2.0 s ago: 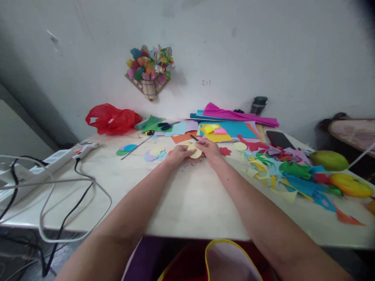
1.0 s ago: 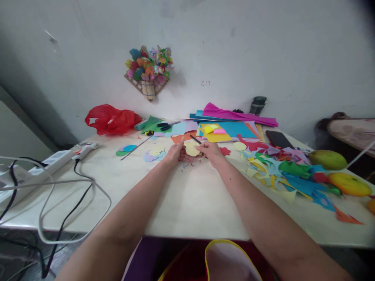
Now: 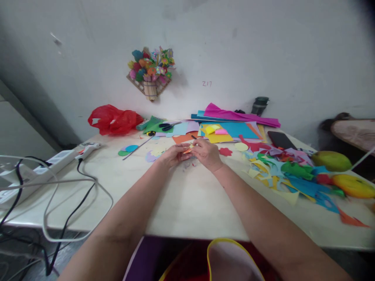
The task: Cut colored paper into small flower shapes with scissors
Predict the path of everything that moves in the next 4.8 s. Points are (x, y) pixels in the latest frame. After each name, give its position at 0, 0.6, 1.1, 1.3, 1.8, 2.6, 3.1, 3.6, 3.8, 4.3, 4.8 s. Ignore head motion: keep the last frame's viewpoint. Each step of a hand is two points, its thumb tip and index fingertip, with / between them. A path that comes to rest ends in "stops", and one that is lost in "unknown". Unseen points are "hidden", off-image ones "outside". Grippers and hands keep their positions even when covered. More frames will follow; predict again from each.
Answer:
left hand: (189, 148)/(190, 145) (194, 146)/(189, 135) unknown
right hand: (192, 148)/(191, 153) (196, 141)/(200, 149) (197, 145)/(199, 148) (197, 145)/(199, 147) (199, 140)/(203, 149) (195, 144)/(200, 150) (196, 145)/(200, 151) (212, 148)/(210, 146) (213, 153)/(210, 150) (211, 153)/(207, 149) (211, 154)/(207, 147)

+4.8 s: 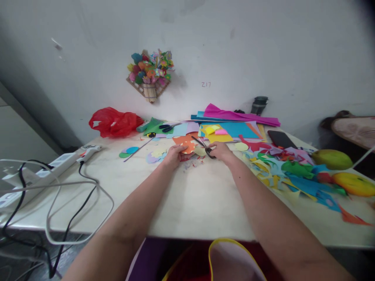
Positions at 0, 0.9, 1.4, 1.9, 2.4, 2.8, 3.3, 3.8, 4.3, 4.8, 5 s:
black-handled scissors: (206, 149) (205, 151) (203, 152) stops
right hand: (211, 154)/(208, 147) (201, 151)/(204, 155) (199, 153)/(203, 157) (198, 154)/(201, 158) stops

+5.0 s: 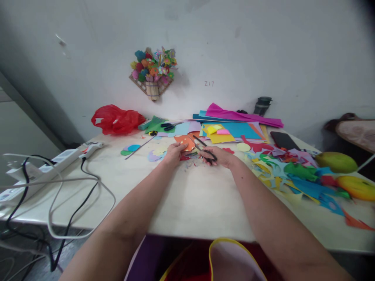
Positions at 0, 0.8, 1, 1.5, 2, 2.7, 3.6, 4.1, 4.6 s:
orange paper flower stacked with a pale yellow paper circle: (187, 144) (192, 149) (196, 153) (198, 156) (195, 150) (187, 145) (183, 143) (186, 145) (186, 146)
black-handled scissors: (203, 151) (212, 144) (207, 144) (204, 145) (205, 142) (206, 147) (208, 157) (204, 158) (203, 157)
left hand: (190, 144)/(188, 145) (194, 149)/(191, 150) (197, 154)/(195, 155) (199, 156)/(195, 157) (197, 150)/(193, 152) (191, 146)/(187, 146) (186, 145)/(185, 144) (187, 147)/(186, 146) (188, 148)/(188, 146)
right hand: (198, 154)/(202, 157) (207, 150)/(209, 148) (201, 153)/(203, 145) (200, 154)/(200, 146) (198, 147)/(200, 142) (197, 149)/(202, 148) (205, 165)/(208, 163) (202, 166)/(204, 163) (201, 166)/(203, 163)

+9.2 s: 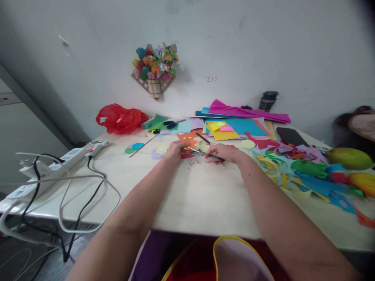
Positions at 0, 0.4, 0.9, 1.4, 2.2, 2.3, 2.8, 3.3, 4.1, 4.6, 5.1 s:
black-handled scissors: (206, 154) (206, 154) (206, 154) (206, 154) (204, 153) (204, 153) (204, 154) (206, 155) (206, 146) (203, 152) (200, 155)
right hand: (204, 163)/(206, 160) (204, 163)/(206, 160) (204, 161)/(206, 160) (203, 162)/(205, 160) (202, 163)/(204, 160) (202, 163)/(204, 160) (201, 162)/(204, 159) (204, 164)/(206, 160) (204, 152)/(207, 149) (204, 152)/(204, 152) (195, 147)/(196, 148)

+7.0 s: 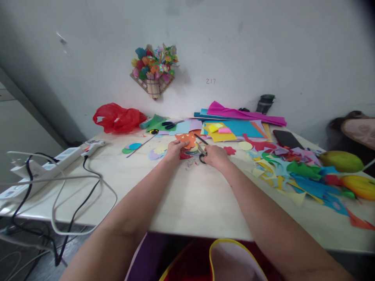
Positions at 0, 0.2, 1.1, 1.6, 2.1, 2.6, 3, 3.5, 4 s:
black-handled scissors: (201, 153) (203, 151) (206, 143) (202, 149) (199, 150) stops
right hand: (204, 157)/(205, 152) (205, 155)/(205, 149) (203, 141)/(202, 145) (197, 150)/(201, 154) stops

